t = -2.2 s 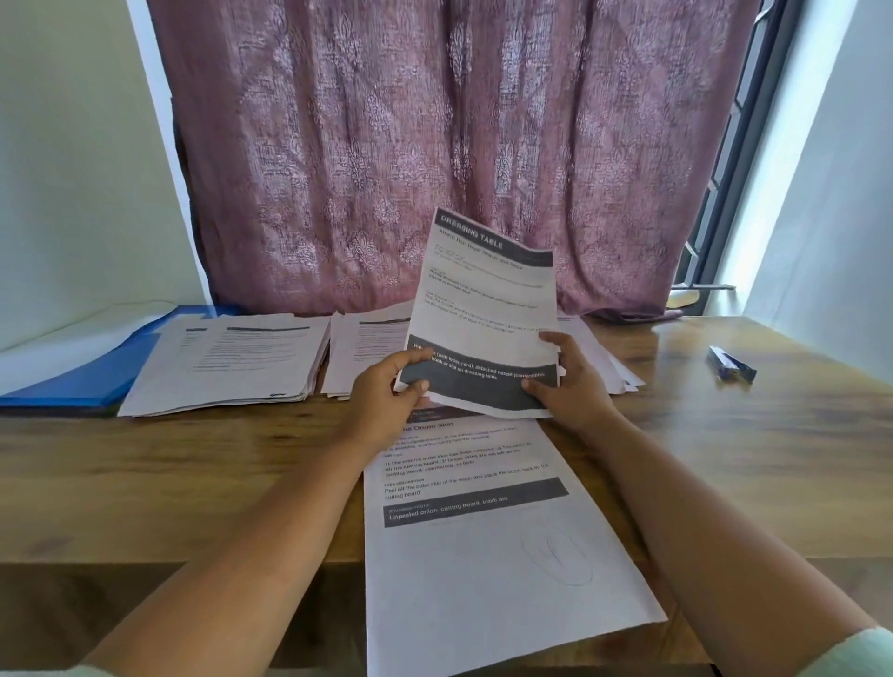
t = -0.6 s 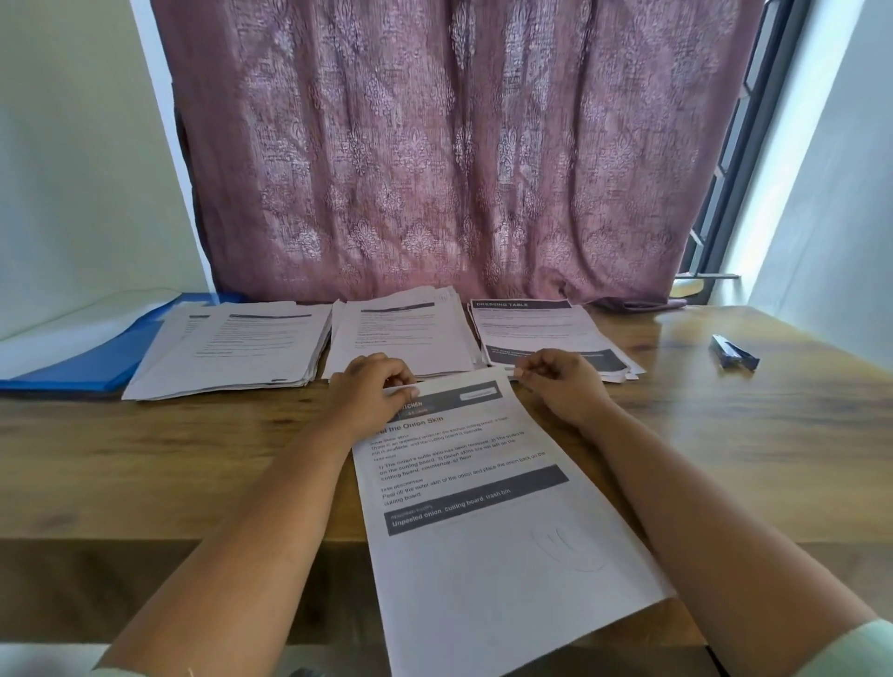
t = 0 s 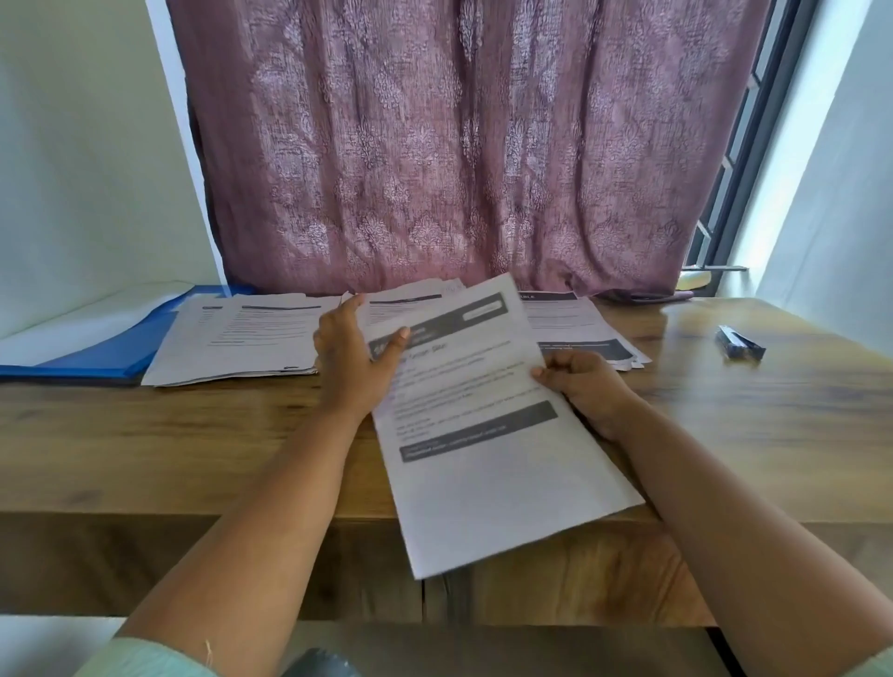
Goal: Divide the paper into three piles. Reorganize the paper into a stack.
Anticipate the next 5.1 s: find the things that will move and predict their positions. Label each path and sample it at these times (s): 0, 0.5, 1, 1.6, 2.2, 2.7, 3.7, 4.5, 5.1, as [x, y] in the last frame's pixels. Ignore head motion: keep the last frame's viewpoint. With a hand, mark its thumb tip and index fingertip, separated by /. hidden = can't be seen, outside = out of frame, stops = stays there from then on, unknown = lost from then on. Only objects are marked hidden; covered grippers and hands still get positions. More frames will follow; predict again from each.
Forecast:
printed sheet numbered 1573: [477, 423] [483, 356] [463, 333] [564, 316] [547, 329] [548, 332] [557, 328] stops
left hand: [406, 329]/[367, 301] [432, 358]/[435, 348] [410, 330]/[399, 328] [550, 372]/[531, 332] [547, 370]/[518, 333] [546, 370]/[512, 355] [357, 352]/[352, 331] [202, 353]/[165, 358] [214, 354]/[185, 338]
right hand: [530, 375]/[525, 374] [550, 353]/[540, 355] [547, 361]/[540, 352] [610, 327]/[626, 319] [608, 338]/[603, 328] [614, 351]/[615, 345] [488, 344]/[481, 331] [284, 369]/[297, 358] [287, 375]/[296, 363]

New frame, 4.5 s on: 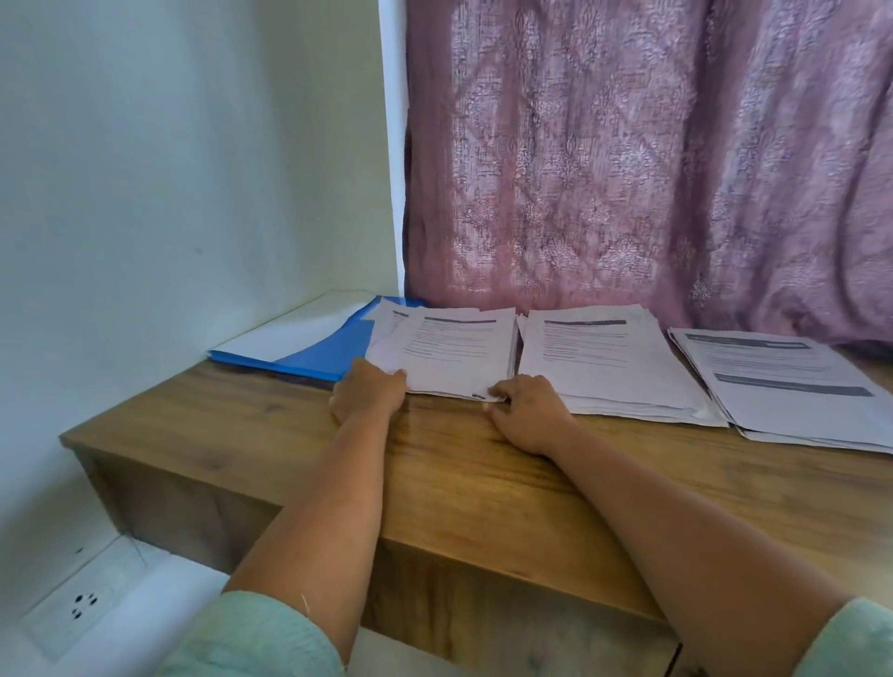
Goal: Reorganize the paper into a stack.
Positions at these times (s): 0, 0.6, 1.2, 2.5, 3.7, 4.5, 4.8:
stack of printed papers: [444, 352] [447, 353] [417, 322] [763, 539] [765, 550] stops
left hand: [403, 368]/[370, 368] [411, 370]/[386, 351] [387, 365]/[364, 344] [708, 588]/[637, 511] [819, 548]/[816, 533] stops
right hand: [484, 398]/[490, 385] [486, 404]/[489, 390] [495, 394]/[487, 360] outside outside outside outside

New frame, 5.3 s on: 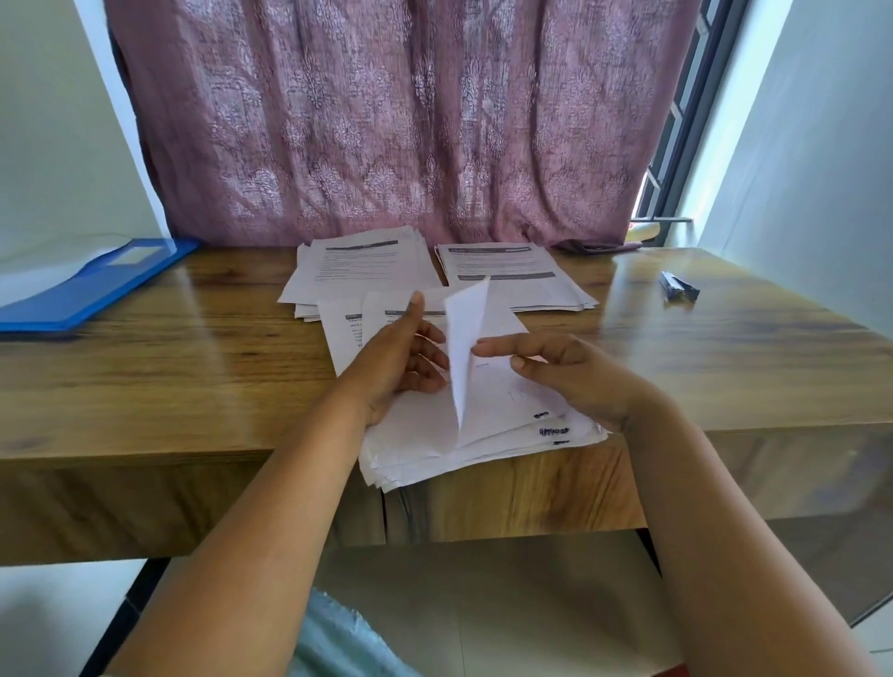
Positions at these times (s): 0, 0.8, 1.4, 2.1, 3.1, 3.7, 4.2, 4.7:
stack of printed papers: [449, 388] [436, 374] [459, 359] [442, 372] [435, 376] [450, 379] stops
white printed text sheet: hidden hidden [568, 270] [542, 280] [503, 372] hidden hidden hidden
left hand: [425, 291]/[449, 334] [511, 419]/[483, 367] [466, 378]/[456, 378] [456, 411]/[465, 404] [446, 362]/[436, 362] [461, 382]/[483, 353] [517, 454]/[480, 385] [486, 408]/[470, 372]
right hand: [513, 361]/[479, 350] [509, 386]/[522, 369] [647, 340]/[642, 334] [581, 335]/[573, 340] [583, 363]/[551, 352] [532, 369]/[546, 381] [533, 321]/[510, 333] [567, 400]/[546, 386]

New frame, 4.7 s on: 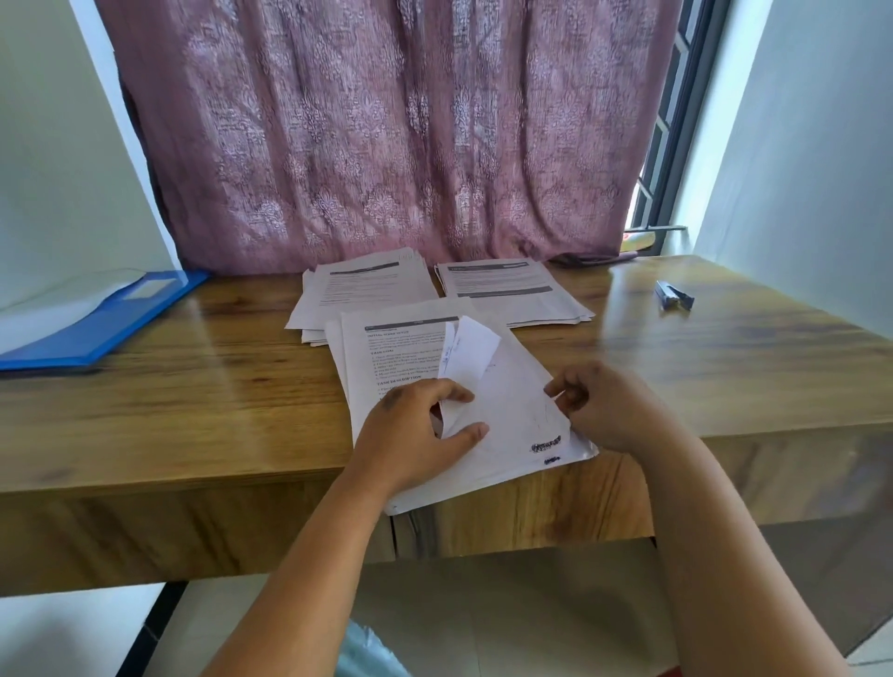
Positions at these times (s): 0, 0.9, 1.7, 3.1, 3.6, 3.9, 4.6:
stack of printed papers: [446, 398] [447, 395] [453, 394] [453, 401] [424, 382] [445, 395] [442, 396]
white printed text sheet: hidden [568, 435] [583, 333] [541, 290] [508, 371] [540, 384] [537, 387]
left hand: [486, 423]/[469, 389] [531, 444]/[499, 378] [475, 401]/[482, 375] [445, 375]/[441, 371] [464, 375]/[454, 376] [542, 454]/[515, 405] [553, 499]/[520, 436]
right hand: [565, 412]/[544, 400] [550, 401]/[572, 411] [684, 375]/[674, 367] [622, 358]/[618, 348] [587, 350]/[574, 353] [571, 387]/[556, 368] [560, 368]/[552, 382]

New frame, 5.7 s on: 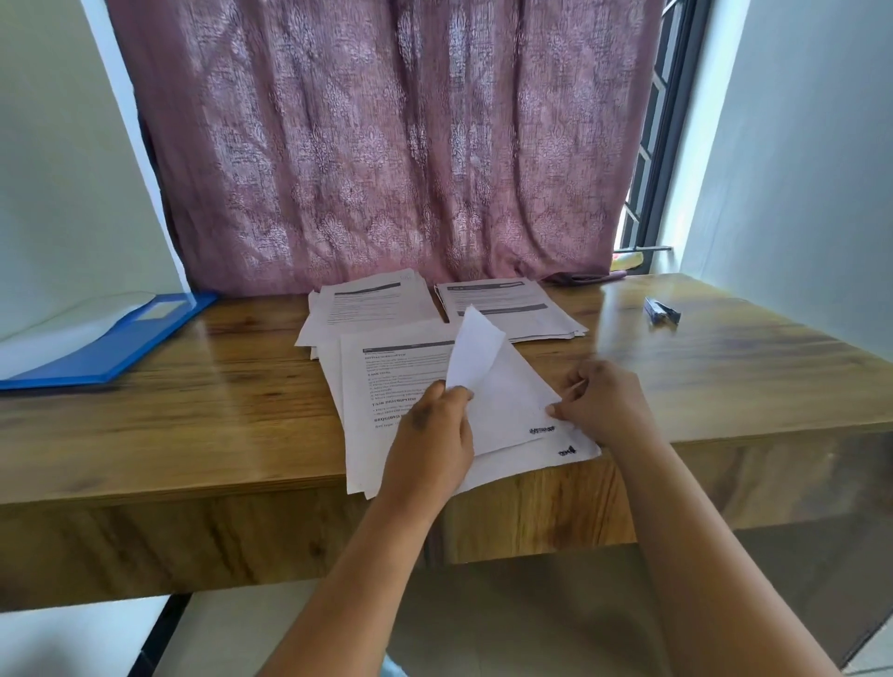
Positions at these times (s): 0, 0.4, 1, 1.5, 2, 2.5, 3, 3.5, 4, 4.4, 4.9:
white printed text sheet: [544, 454] [544, 454] [523, 413] [530, 318] [568, 322] [556, 315] [493, 357] [510, 383] [524, 401] hidden hidden
left hand: [474, 408]/[471, 382] [506, 426]/[481, 386] [487, 410]/[476, 394] [486, 414]/[468, 380] [492, 420]/[467, 379] [477, 399]/[462, 376] [429, 394]/[428, 345] [489, 430]/[477, 380] [482, 440]/[496, 413] [458, 399]/[455, 355] [500, 431]/[474, 399]
right hand: [546, 408]/[564, 393] [581, 375]/[567, 385] [552, 410]/[565, 396] [602, 332]/[602, 338] [627, 373]/[620, 357] [613, 366]/[616, 356] [545, 378]/[546, 357] [551, 388]/[543, 363] [551, 386]/[541, 361] [583, 373]/[563, 355] [552, 375]/[551, 378]

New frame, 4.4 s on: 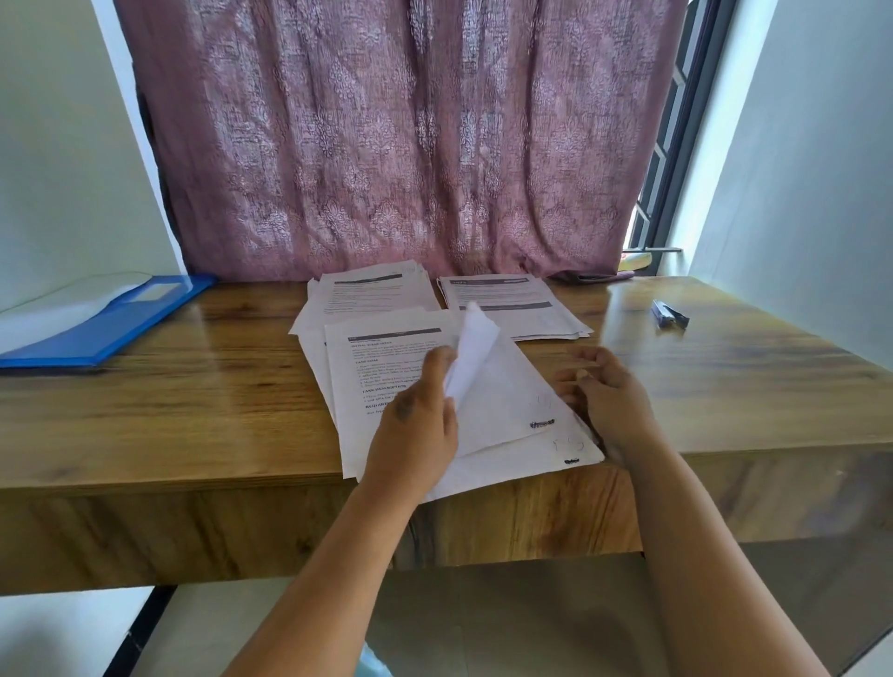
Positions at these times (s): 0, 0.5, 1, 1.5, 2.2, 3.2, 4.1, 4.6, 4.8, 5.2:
stack of printed papers: [440, 402] [437, 402] [429, 399] [419, 393] [437, 389] [432, 395] [431, 395] [435, 391] [434, 393] [450, 409]
white printed text sheet: [533, 454] [526, 450] [509, 417] [520, 405] [591, 302] [539, 302] [537, 307] [554, 297] [554, 298] [465, 378]
left hand: [457, 399]/[455, 353] [499, 435]/[473, 399] [471, 407]/[459, 400] [467, 401]/[457, 391] [507, 443]/[498, 421] [452, 400]/[475, 353] [489, 408]/[485, 377] [466, 402]/[450, 397] [455, 399]/[442, 399] [354, 326]/[327, 275]
right hand: [587, 377]/[568, 357] [555, 378]/[554, 381] [548, 407]/[558, 398] [576, 403]/[582, 400] [605, 366]/[612, 354] [590, 357]/[591, 345] [588, 356]/[587, 346] [596, 357]/[596, 350] [600, 356]/[597, 345] [554, 360]/[550, 351]

